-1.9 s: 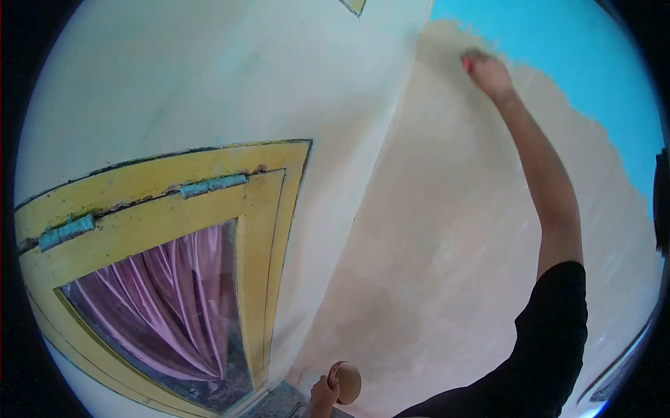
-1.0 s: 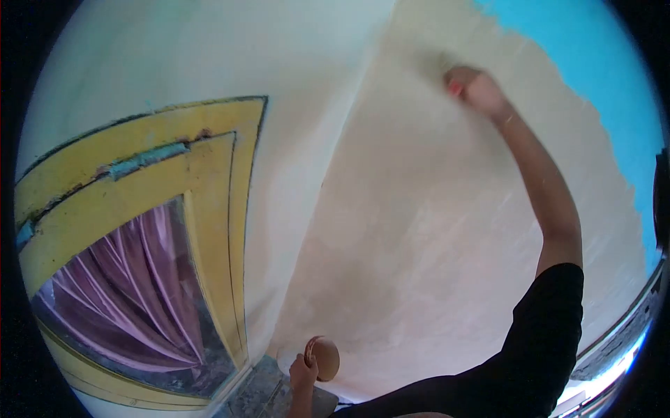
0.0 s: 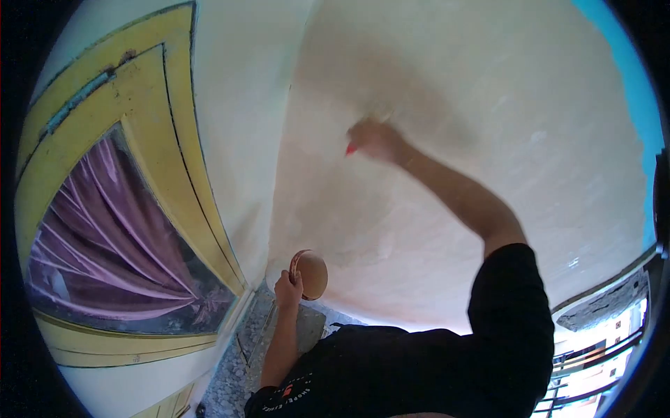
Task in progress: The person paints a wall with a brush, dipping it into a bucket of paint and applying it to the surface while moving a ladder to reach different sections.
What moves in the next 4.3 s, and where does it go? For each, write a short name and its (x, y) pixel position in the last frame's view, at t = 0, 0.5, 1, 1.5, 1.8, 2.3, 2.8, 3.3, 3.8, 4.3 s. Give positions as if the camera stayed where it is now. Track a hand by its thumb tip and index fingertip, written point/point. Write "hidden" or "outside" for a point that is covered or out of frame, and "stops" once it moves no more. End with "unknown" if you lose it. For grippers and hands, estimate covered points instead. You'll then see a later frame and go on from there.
paintbrush with red-tipped handle: (364, 133) (438, 7) (372, 260) (402, 311) (384, 296) (394, 288) (374, 286) (340, 277) (356, 280) (361, 273)
small paint bucket: (309, 275) (311, 278) (315, 282) (317, 284) (317, 285) (346, 277) (353, 281) (349, 275) (333, 275) (331, 273)
left hand: (299, 273)/(291, 279) (300, 276)/(290, 280) (305, 277)/(294, 283) (309, 278)/(295, 283) (309, 279)/(294, 283) (332, 271)/(322, 277) (336, 276)/(321, 283) (332, 276)/(319, 278) (317, 271)/(304, 283) (311, 269)/(302, 280)
right hand: (357, 143)/(357, 140) (436, 25)/(434, 18) (369, 260)/(371, 258) (407, 304)/(405, 312) (389, 291)/(386, 296) (402, 286)/(396, 287) (376, 287)/(374, 282) (340, 278)/(340, 272) (359, 282)/(358, 275) (379, 270)/(370, 272)

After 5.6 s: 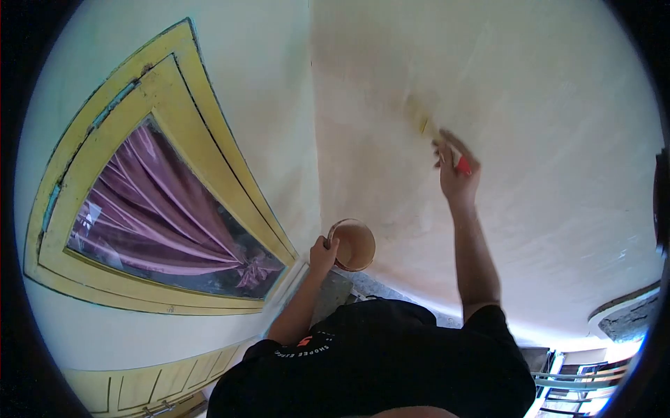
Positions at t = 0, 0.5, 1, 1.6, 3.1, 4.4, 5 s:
paintbrush with red-tipped handle: (438, 137) (388, 138) (414, 31) (399, 56) (335, 117) hidden outside
right hand: (442, 143)/(442, 134) (388, 151)/(393, 143) (409, 47)/(413, 37) (396, 59)/(402, 60) (335, 114)/(342, 113) unknown

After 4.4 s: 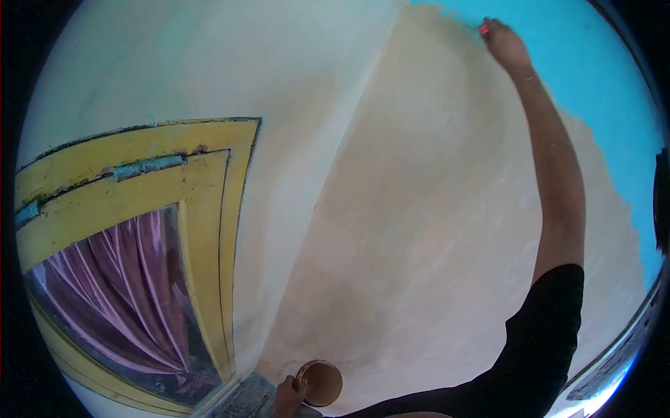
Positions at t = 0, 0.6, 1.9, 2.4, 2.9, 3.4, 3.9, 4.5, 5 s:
paintbrush with red-tipped handle: (484, 28) (421, 57) (348, 101) (304, 203) (308, 198) (348, 97) (314, 177) (349, 104) (433, 48)
right hand: (479, 34)/(482, 31) (413, 59)/(416, 63) (352, 107)/(348, 104) (306, 213)/(306, 210) (312, 208)/(310, 208) (350, 106)/(352, 102) (318, 174)/(321, 173) (350, 108)/(347, 102) (430, 60)/(427, 56)

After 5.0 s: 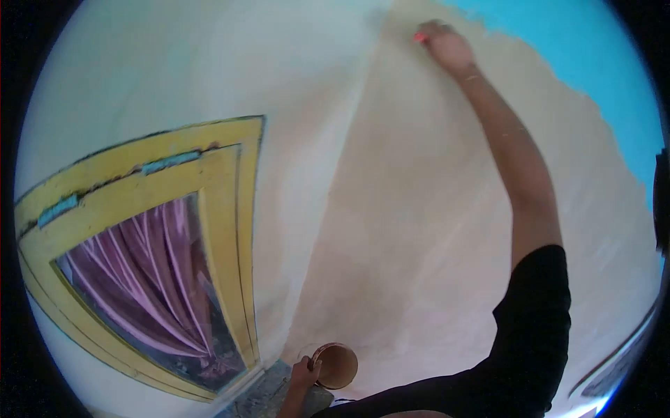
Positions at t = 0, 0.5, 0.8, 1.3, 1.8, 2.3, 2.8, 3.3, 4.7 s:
paintbrush with red-tipped handle: (421, 34) (364, 333) (387, 372) (395, 381) (399, 378) (404, 379) (420, 384) (410, 387) (368, 366)
small paint bucket: (335, 366) (325, 364) (354, 372) (367, 381) (379, 378) (388, 381) (407, 384) (395, 390) (356, 372)
left hand: (321, 363)/(310, 366) (308, 359)/(299, 366) (337, 364)/(326, 371) (356, 371)/(342, 375) (360, 368)/(350, 376) (339, 372)/(331, 375) (287, 394)/(277, 391) stops
right hand: (419, 46)/(416, 43) (363, 330)/(367, 332) (386, 369)/(387, 371) (395, 379)/(398, 377) (402, 385)/(405, 381) (411, 386)/(408, 385) (427, 389)/(424, 387) (418, 393)/(415, 391) (375, 371)/(373, 370)

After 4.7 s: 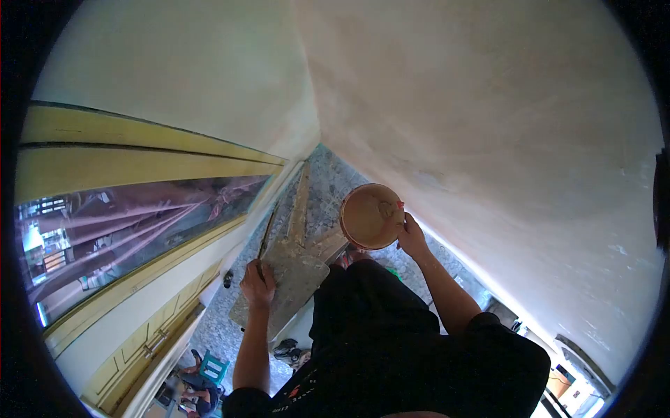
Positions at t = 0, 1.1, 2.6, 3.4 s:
paintbrush with red-tipped handle: (390, 209) (391, 215) (418, 271) (419, 283)
small paint bucket: (372, 216) (374, 220) (404, 267) (407, 278)
right hand: (397, 223)/(397, 217) (394, 225)/(397, 219) (418, 281)/(419, 275) (419, 293)/(418, 287)

